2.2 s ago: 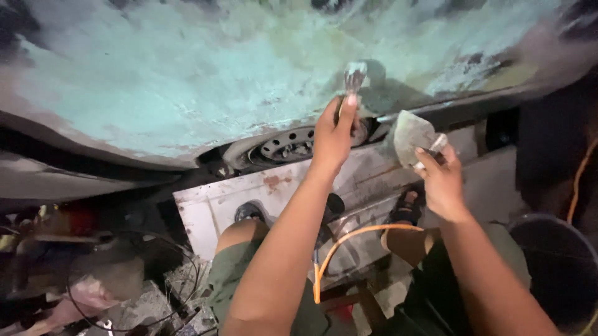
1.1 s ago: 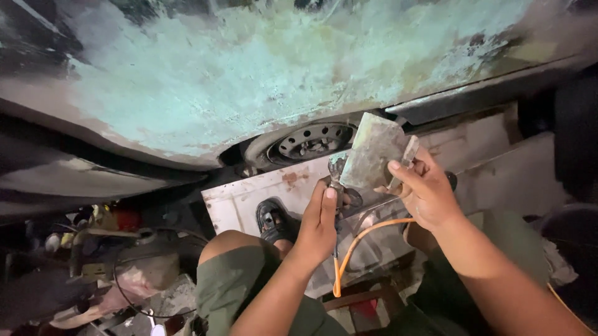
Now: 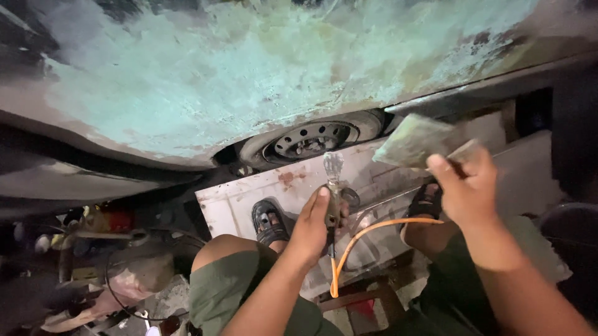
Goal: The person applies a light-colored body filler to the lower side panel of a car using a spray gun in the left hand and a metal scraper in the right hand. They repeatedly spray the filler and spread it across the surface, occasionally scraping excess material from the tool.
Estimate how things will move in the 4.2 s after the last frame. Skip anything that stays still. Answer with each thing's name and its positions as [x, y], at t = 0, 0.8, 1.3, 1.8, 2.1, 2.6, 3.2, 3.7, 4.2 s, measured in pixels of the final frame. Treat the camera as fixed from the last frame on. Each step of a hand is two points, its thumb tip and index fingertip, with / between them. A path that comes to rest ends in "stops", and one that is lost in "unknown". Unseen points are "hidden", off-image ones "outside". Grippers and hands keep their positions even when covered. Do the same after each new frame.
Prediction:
small putty knife: [334, 185] [328, 187] [317, 173] [333, 182] [334, 182] [320, 169] [301, 153] [297, 152] [299, 148]
wide metal scraper: [422, 147] [354, 183] [359, 185] [373, 166] [378, 161] [405, 138] [356, 109] [363, 96] [350, 96]
left hand: [324, 188]/[344, 207] [320, 191]/[330, 185] [306, 181]/[323, 174] [327, 193]/[338, 192] [332, 185]/[331, 172] [311, 175]/[332, 180] [298, 162]/[321, 166] [294, 161]/[312, 160] [298, 158]/[316, 158]
right hand: [436, 158]/[447, 156] [380, 189]/[359, 189] [382, 191]/[365, 190] [385, 178]/[390, 183] [389, 162]/[402, 177] [416, 157]/[415, 156] [349, 114]/[354, 116] [369, 101]/[374, 107] [363, 85]/[367, 93]

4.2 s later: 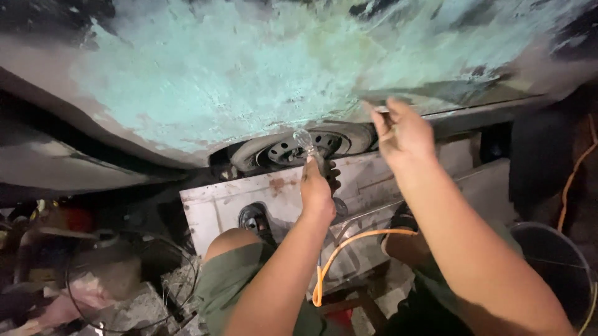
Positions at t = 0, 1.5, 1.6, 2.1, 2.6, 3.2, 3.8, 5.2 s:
small putty knife: [311, 152] [301, 153] [299, 155] [301, 154] [296, 155] [299, 156] [301, 156] [289, 157]
wide metal scraper: [377, 106] [354, 134] [364, 122] [415, 107] [344, 127] [366, 119] [389, 122] [392, 89]
left hand: [310, 162]/[325, 164] [299, 161]/[319, 161] [298, 161]/[316, 163] [298, 162]/[318, 162] [298, 163]/[312, 162] [299, 163]/[311, 162] [301, 166]/[315, 166] [288, 167]/[290, 172]
right hand: [391, 97]/[394, 105] [353, 139]/[355, 141] [363, 118]/[370, 124] [409, 121]/[416, 113] [344, 139]/[342, 120] [375, 115]/[384, 121] [380, 135]/[393, 123] [408, 92]/[411, 103]

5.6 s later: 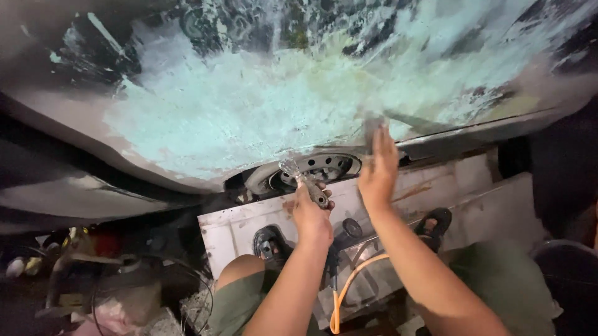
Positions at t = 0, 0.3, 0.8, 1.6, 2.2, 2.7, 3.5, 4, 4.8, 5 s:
small putty knife: [301, 180] [302, 179] [298, 177] [358, 148] [349, 197] [311, 195] [266, 201] [248, 203] [256, 195] [268, 188]
wide metal scraper: [375, 132] [336, 153] [358, 151] [440, 190] [415, 194] [356, 142] [312, 167] [310, 119] [302, 159] [320, 197]
left hand: [301, 185]/[317, 184] [299, 185]/[315, 184] [297, 181]/[308, 179] [356, 138]/[361, 147] [341, 193]/[359, 198] [304, 194]/[324, 200] [262, 203]/[288, 203] [245, 209]/[251, 208] [251, 199]/[279, 201] [260, 182]/[272, 193]
right hand: [366, 154]/[380, 130] [337, 171]/[338, 149] [363, 147]/[363, 152] [440, 199]/[440, 194] [413, 207]/[412, 212] [347, 161]/[356, 139] [316, 172]/[323, 176] [320, 115]/[323, 121] [315, 171]/[301, 151] [327, 208]/[324, 191]

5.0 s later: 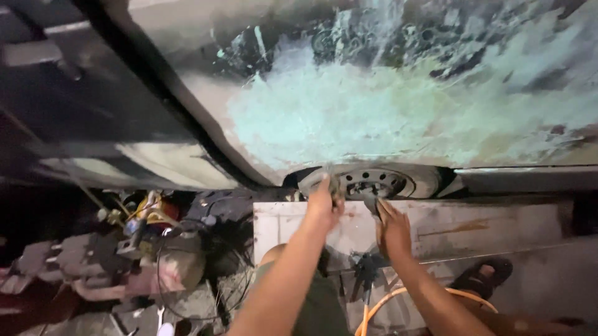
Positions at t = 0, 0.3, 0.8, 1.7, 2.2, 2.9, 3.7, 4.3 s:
small putty knife: [332, 184] [329, 153] [308, 221] [322, 215] [330, 210] [383, 226] [395, 217] [418, 235]
wide metal scraper: [373, 205] [395, 252] [360, 214] [428, 105] [386, 153] [409, 249] [427, 239] [447, 246]
left hand: [326, 178]/[334, 189] [324, 146]/[330, 156] [306, 224]/[318, 221] [320, 216]/[331, 219] [330, 214]/[344, 214] [393, 230]/[372, 233] [416, 240]/[382, 221] [412, 247]/[416, 251]
right hand: [377, 217]/[378, 200] [399, 263]/[396, 247] [345, 230]/[361, 222] [431, 130]/[432, 103] [393, 166]/[381, 144] [422, 260]/[415, 250] [444, 255]/[432, 244] [461, 250]/[462, 246]

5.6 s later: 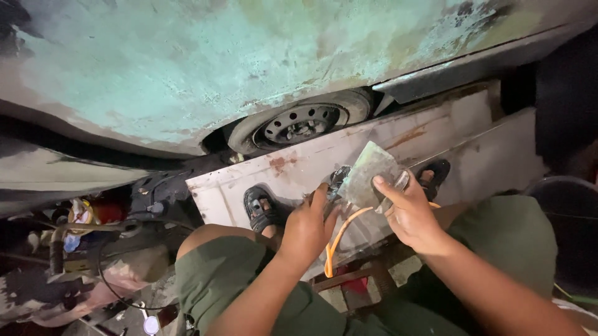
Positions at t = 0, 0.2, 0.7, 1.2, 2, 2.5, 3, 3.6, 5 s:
small putty knife: [330, 191] [346, 209] [326, 203] [316, 196] [321, 197] [323, 198] [315, 195] [332, 191] [315, 190]
wide metal scraper: [372, 178] [392, 157] [352, 191] [378, 165] [373, 183] [348, 196] [387, 164] [373, 186] [377, 176]
left hand: [338, 211]/[327, 187] [346, 233]/[349, 209] [329, 216]/[338, 209] [319, 215]/[312, 191] [296, 222]/[313, 194] [320, 213]/[326, 218] [315, 210]/[318, 197] [321, 206]/[327, 183] [315, 202]/[307, 181]
right hand: [375, 176]/[384, 175] [396, 161]/[410, 156] [368, 199]/[351, 193] [383, 178]/[386, 179] [378, 179]/[381, 176] [369, 203]/[348, 194] [382, 175]/[388, 166] [385, 185]/[385, 181] [379, 181]/[382, 173]

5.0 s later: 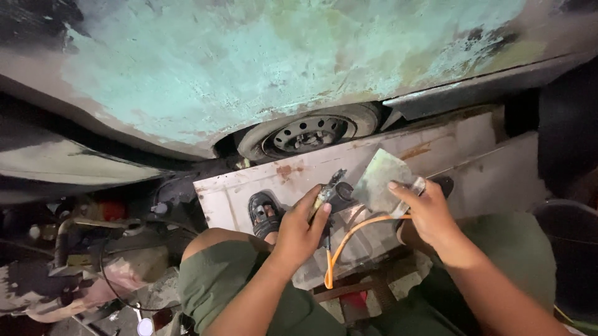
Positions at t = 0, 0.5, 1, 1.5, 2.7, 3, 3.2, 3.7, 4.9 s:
small putty knife: [326, 192] [335, 197] [327, 197] [335, 204] [337, 198] [330, 205] [334, 203] [331, 202] [345, 195]
wide metal scraper: [385, 184] [369, 197] [392, 183] [363, 197] [379, 190] [396, 179] [402, 178] [362, 194] [381, 190]
left hand: [326, 204]/[319, 184] [329, 209]/[333, 184] [324, 208]/[324, 184] [329, 214]/[341, 213] [333, 213]/[332, 189] [328, 222]/[321, 221] [334, 213]/[332, 202] [328, 210]/[338, 202] [332, 215]/[341, 186]
right hand: [387, 188]/[390, 181] [375, 196]/[373, 190] [396, 183]/[397, 177] [386, 202]/[361, 193] [385, 188]/[385, 186] [407, 182]/[404, 179] [406, 184]/[408, 177] [383, 202]/[355, 196] [393, 193]/[390, 190]

